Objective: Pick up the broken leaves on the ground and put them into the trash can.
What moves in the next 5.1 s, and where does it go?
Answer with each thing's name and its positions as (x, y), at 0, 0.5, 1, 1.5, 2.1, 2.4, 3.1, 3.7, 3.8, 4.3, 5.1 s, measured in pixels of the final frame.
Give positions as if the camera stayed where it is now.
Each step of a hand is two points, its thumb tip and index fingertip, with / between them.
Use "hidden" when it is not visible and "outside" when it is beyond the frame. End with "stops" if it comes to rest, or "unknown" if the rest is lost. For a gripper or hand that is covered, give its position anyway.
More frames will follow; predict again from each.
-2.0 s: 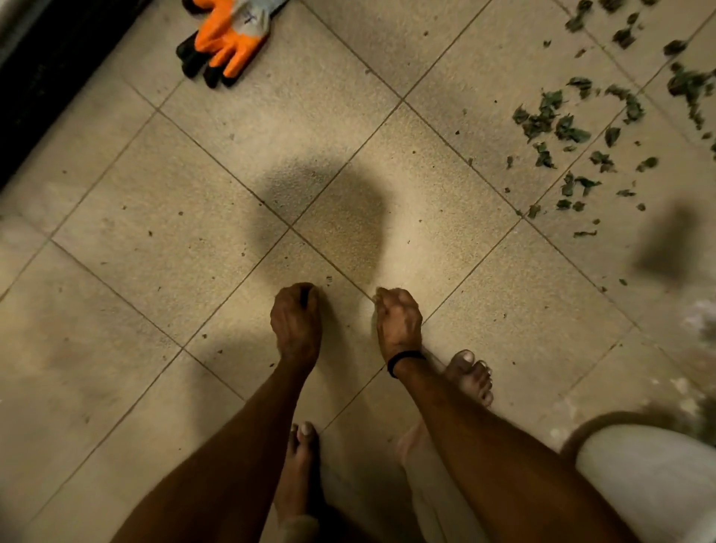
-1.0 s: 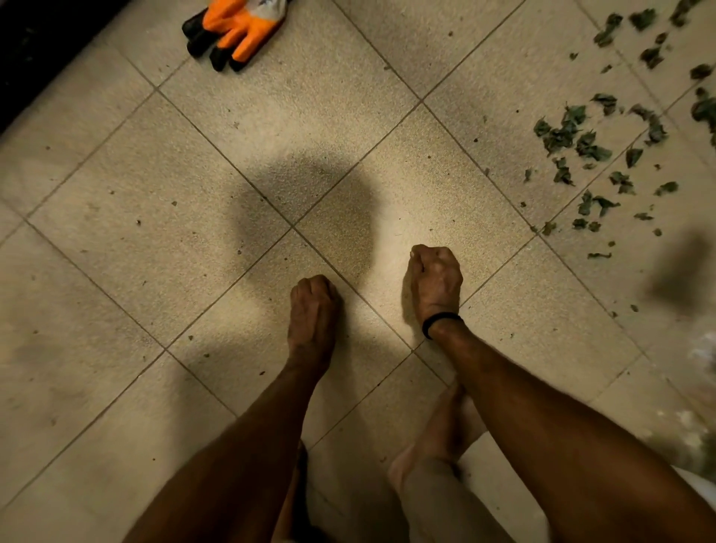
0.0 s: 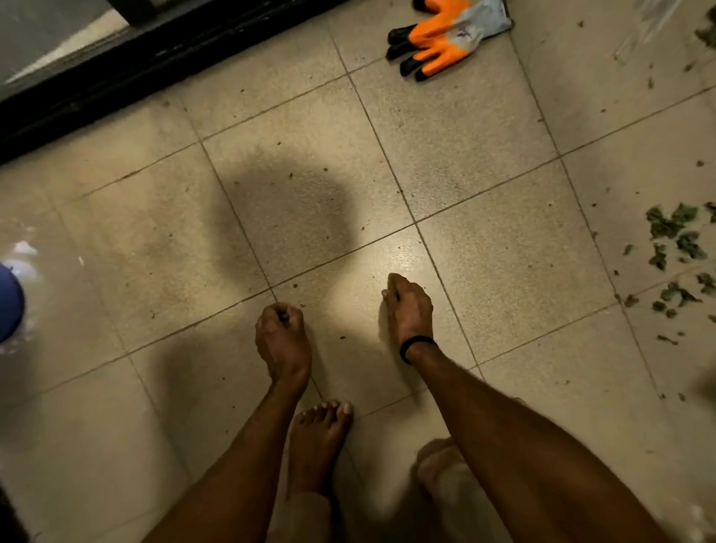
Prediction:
small bunch of dark leaf scraps: (283, 316) (273, 336) (204, 359) (220, 380) (216, 364) (215, 358) outside hidden hidden hidden hidden
left hand: (289, 308)/(289, 309) (279, 329)/(279, 329) (209, 350)/(210, 351) (224, 372)/(223, 372) (221, 356)/(220, 356) (220, 350)/(220, 350) outside outside outside (158, 213)/(154, 200) (293, 185)/(294, 179)
right hand: (390, 292)/(390, 281) (369, 300)/(367, 311) (309, 311)/(313, 310) (304, 305)/(305, 299) (305, 289)/(300, 279) (306, 274)/(305, 274) outside outside outside (277, 181)/(277, 188) (315, 154)/(311, 154)

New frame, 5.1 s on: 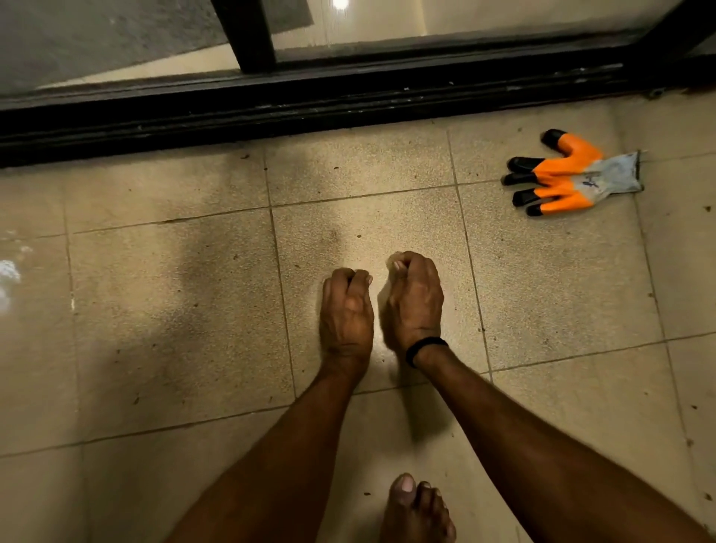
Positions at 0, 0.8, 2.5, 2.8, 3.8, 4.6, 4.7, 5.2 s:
left hand: (361, 288)/(364, 280) (240, 319)/(244, 312) (151, 276)/(144, 251) (155, 268)/(148, 245) (162, 266)/(158, 244) (171, 270)/(167, 251) (171, 272)/(168, 252) (171, 277)/(168, 259)
right hand: (400, 265)/(394, 261) (347, 266)/(344, 263) (249, 173)/(235, 144) (247, 172)/(233, 147) (270, 170)/(262, 154) (252, 171)/(248, 165) (247, 171)/(249, 167) (259, 197)/(256, 184)

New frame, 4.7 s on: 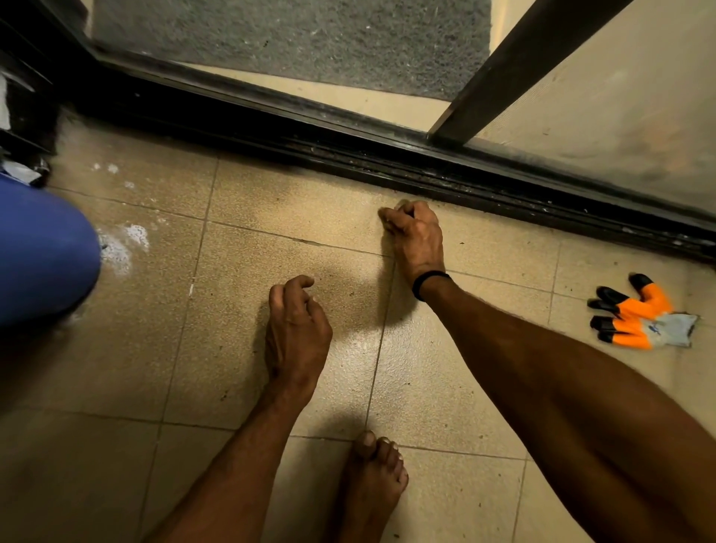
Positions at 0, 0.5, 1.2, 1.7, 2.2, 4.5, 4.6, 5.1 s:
left hand: (309, 301)/(311, 282) (308, 307)/(310, 289) outside outside outside outside outside outside
right hand: (389, 221)/(388, 216) (388, 247)/(389, 233) outside outside outside outside outside outside

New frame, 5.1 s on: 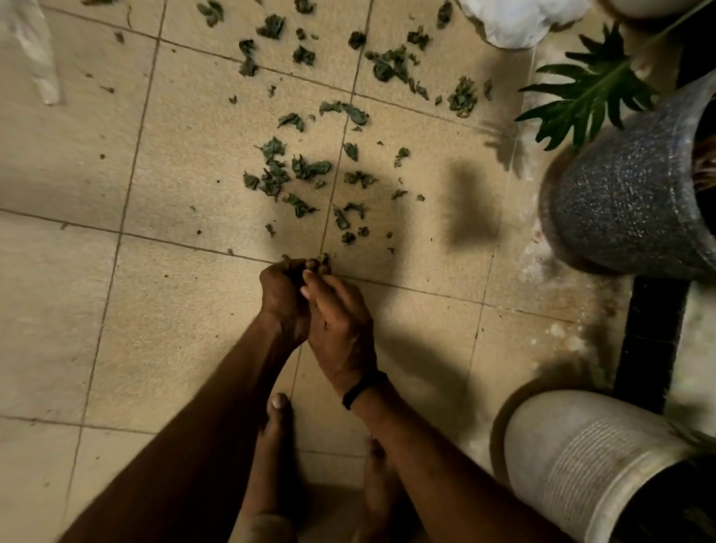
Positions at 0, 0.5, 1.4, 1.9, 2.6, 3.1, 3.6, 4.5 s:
handful of crumpled green leaf pieces: (300, 280) (243, 261) (277, 256) (286, 247) (304, 252) (317, 251) (334, 249) (295, 234)
left hand: (304, 264)/(310, 266) (243, 284)/(261, 279) (270, 240)/(277, 242) (274, 231)/(295, 232) (295, 237)/(309, 239) (309, 238)/(325, 241) (320, 238)/(343, 231) (287, 218)/(299, 217)
right hand: (314, 292)/(314, 272) (305, 264)/(304, 263) (335, 238)/(349, 227) (353, 238)/(354, 236) (394, 250)/(394, 244) (397, 246)/(391, 245) (339, 261)/(334, 255) (382, 214)/(377, 196)

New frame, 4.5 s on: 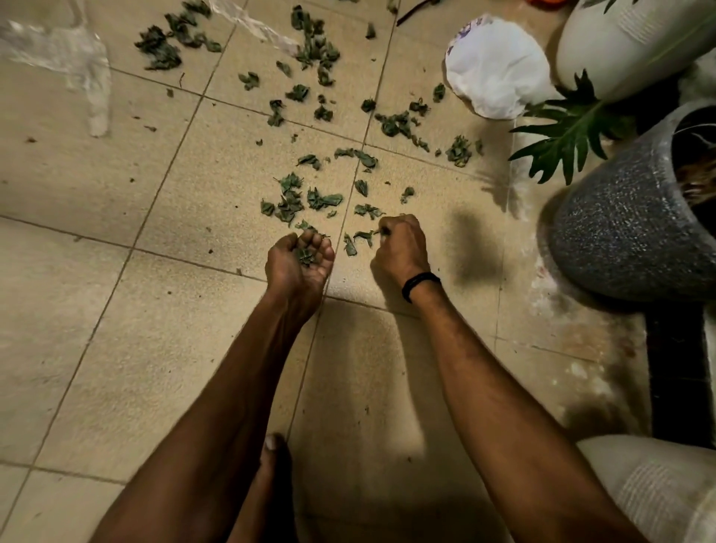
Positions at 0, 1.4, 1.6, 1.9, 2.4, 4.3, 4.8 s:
handful of crumpled green leaf pieces: (305, 255) (215, 292) (197, 299) (185, 306) (162, 310) (192, 315) (170, 324)
left hand: (300, 238)/(313, 235) (212, 273)/(217, 267) (193, 280)/(196, 274) (180, 286)/(183, 279) (155, 292)/(158, 283) (184, 297)/(185, 293) unknown
right hand: (391, 241)/(385, 226) (298, 242)/(298, 232) (321, 239)/(310, 216) (285, 259)/(277, 252) (234, 269)/(233, 271) (275, 259)/(271, 261) (242, 267)/(249, 278)

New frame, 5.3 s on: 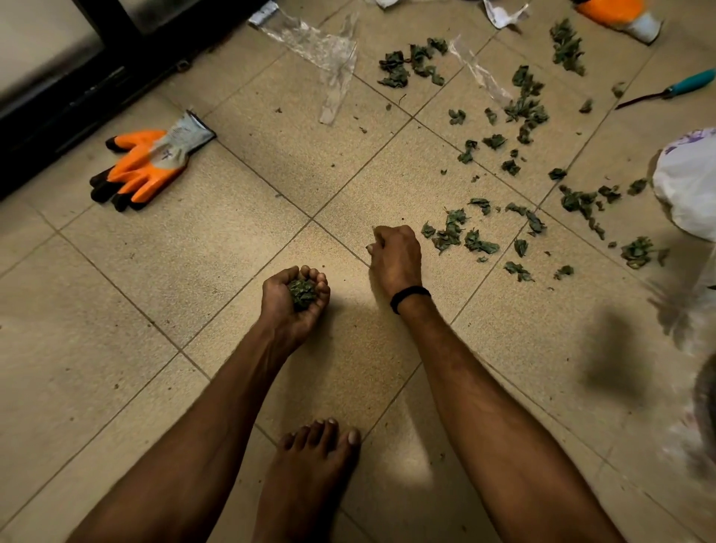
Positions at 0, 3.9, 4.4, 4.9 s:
handful of crumpled green leaf pieces: (302, 292) (284, 282) (300, 278) (318, 274)
left hand: (303, 274)/(308, 271) (326, 455)/(341, 427) unknown
right hand: (382, 247)/(377, 245) (374, 248)/(365, 247) (387, 222)/(383, 219) (324, 260)/(330, 253)

